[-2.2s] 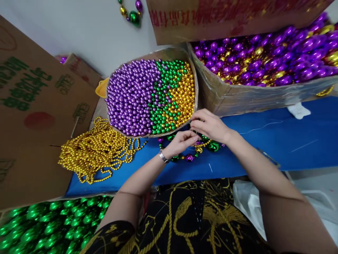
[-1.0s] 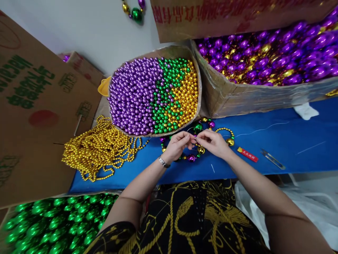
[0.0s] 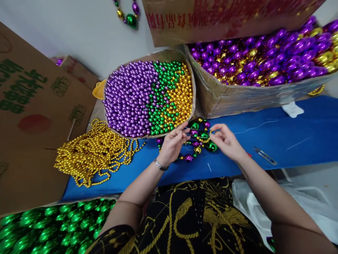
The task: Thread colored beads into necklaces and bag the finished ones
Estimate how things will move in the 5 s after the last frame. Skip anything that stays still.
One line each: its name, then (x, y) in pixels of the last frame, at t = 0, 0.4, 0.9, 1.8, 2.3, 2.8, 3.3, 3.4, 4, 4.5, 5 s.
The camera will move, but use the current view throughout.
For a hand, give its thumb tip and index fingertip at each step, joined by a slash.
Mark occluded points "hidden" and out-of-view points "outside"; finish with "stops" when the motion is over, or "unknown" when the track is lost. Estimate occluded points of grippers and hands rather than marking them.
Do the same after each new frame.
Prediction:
purple, green and gold bead necklace: (193, 143) (194, 146) (204, 147) (199, 150) (198, 147) stops
metal thread snips: (265, 156) (265, 156) (265, 156) (265, 156) (203, 170) (218, 157) (213, 140) (213, 140) (262, 150) stops
red lighter: (249, 155) (249, 155) (249, 155) (249, 155) (249, 155) (249, 155) (244, 153) (243, 153) (238, 151) (220, 132) (216, 131)
left hand: (185, 134)/(185, 139) (208, 140)/(206, 131) (214, 144)/(220, 143) (215, 140)/(219, 128) (212, 141)/(216, 128) (211, 143)/(216, 129) (214, 145)/(220, 130) (214, 145)/(220, 131) (210, 146)/(218, 128) (210, 142)/(217, 125) (209, 140)/(216, 123)
right hand: (209, 136)/(209, 132) (207, 133)/(208, 140) (254, 122)/(246, 125) (223, 142)/(218, 141) (209, 175)/(204, 169) (220, 159)/(214, 157) (216, 142)/(213, 143) (220, 142)/(216, 142) (240, 153)/(239, 149) (214, 135)/(217, 135) (212, 134)/(215, 130)

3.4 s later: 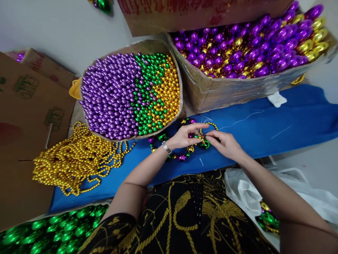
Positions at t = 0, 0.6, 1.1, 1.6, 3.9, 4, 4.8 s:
purple, green and gold bead necklace: (187, 144) (188, 142) (188, 144) (187, 143) hidden (314, 250) hidden
metal thread snips: (204, 135) (251, 140) stops
red lighter: (232, 145) (229, 144) (210, 127) (207, 126) (238, 140) stops
white thread: (240, 119) (240, 119) (240, 119) (240, 119) (240, 119) (240, 119) (210, 156)
left hand: (204, 142)/(210, 126) (201, 143)/(207, 124) (200, 139)/(206, 121) (199, 137)/(205, 119) unknown
right hand: (210, 137)/(207, 137) (230, 146)/(230, 141) (204, 131)/(207, 130) (202, 130)/(206, 125) unknown

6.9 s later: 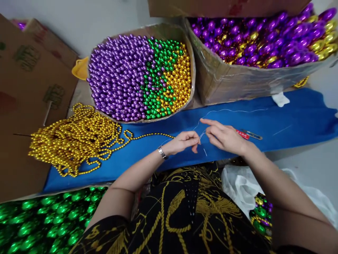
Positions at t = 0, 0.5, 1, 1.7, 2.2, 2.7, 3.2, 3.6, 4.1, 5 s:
white thread: (202, 131) (195, 128) (195, 125) (192, 127) (196, 126) (185, 129) (198, 122) (209, 117) (203, 132) (201, 133)
strand of small gold beads: (156, 135) (149, 136) (149, 137) (146, 137) (147, 138) (146, 137) (176, 134) (184, 126) (173, 162) (179, 159)
left hand: (201, 140)/(199, 145) (192, 135)/(189, 136) (192, 135)/(189, 137) (189, 135)/(187, 137) (190, 134)/(190, 137) (173, 134)/(177, 131) (173, 136)/(176, 136) (150, 141)/(151, 138) (140, 172)/(143, 168) (142, 167)/(144, 166)
right hand: (208, 136)/(206, 137) (200, 147)/(195, 147) (192, 142)/(187, 133) (192, 135)/(187, 130) (201, 124)/(197, 127) (193, 130)/(190, 126) (189, 131)/(184, 128) (214, 119)/(220, 120) (206, 152)/(209, 154) (208, 152)/(212, 152)

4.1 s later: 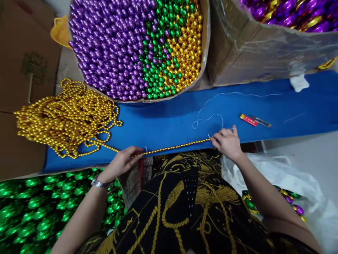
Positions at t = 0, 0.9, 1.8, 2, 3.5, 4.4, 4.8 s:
metal thread snips: (262, 122) (262, 122) (262, 122) (262, 122) (207, 114) (276, 164) (259, 155)
white thread: (211, 116) (208, 118) (221, 106) (231, 97) (227, 105) (229, 126) (226, 126)
strand of small gold beads: (177, 147) (182, 144) (192, 103) (213, 103) (246, 93) stops
left hand: (143, 155)/(145, 152) (145, 151)/(146, 150) (133, 123)/(131, 128) (111, 122)/(109, 126) (142, 119)/(142, 116) (243, 149)/(240, 151) (249, 149)/(246, 151)
right hand: (212, 138)/(214, 140) (213, 138)/(216, 138) (163, 122)/(162, 122) (242, 95)/(242, 98) (205, 117)/(206, 114) (265, 162)/(265, 158) (250, 155)/(247, 151)

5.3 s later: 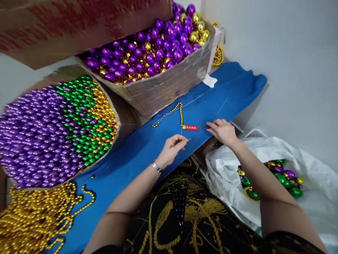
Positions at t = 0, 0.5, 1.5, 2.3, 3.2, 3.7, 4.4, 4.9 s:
white thread: (182, 134) (175, 133) (169, 135) (170, 135) (169, 93) (148, 73) (160, 139) (151, 132)
long beading needle: (222, 106) (209, 116) (172, 144) (171, 145) (188, 54) (164, 91) (135, 133) (131, 128)
left hand: (187, 141)/(186, 143) (167, 141)/(169, 141) (159, 144)/(161, 143) (160, 145)/(162, 143) (126, 126)/(129, 129) (116, 124)/(117, 129) (97, 124)/(98, 122) (80, 127)/(80, 126)
right hand: (209, 128)/(208, 124) (216, 110)/(220, 115) (173, 149)/(169, 148) (171, 151)/(167, 150) (178, 17)/(176, 41) unknown

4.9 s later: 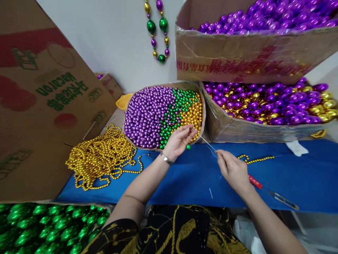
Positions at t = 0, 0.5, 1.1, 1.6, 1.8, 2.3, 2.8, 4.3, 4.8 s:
white thread: (215, 155) (219, 163) (222, 162) (220, 166) (222, 167) (231, 169) (234, 168) (230, 171) (225, 175)
long beading needle: (208, 143) (204, 155) (214, 162) (211, 166) (212, 166) (235, 159) (238, 159) (220, 148) (217, 155)
small green bead: (189, 147) (209, 196) (200, 154) (198, 151) (204, 154) (243, 166) (247, 166) (232, 157) (221, 160)
large gold bead: hidden hidden hidden hidden hidden hidden hidden (207, 133) (207, 145)
left hand: (190, 126)/(191, 126) (201, 183)/(204, 182) (199, 155)/(201, 154) (198, 149)/(199, 148) (206, 156)/(205, 150) (243, 104)/(244, 103) (239, 110)/(242, 108) (211, 141)/(212, 128) (211, 154)/(207, 140)
right hand: (217, 155)/(213, 150) (209, 168)/(205, 165) (230, 177)/(226, 174) (225, 180)/(221, 175) (225, 178)/(221, 173) (244, 172)/(241, 168) (249, 173)/(245, 168) (237, 165)/(233, 160) (225, 166)/(222, 162)

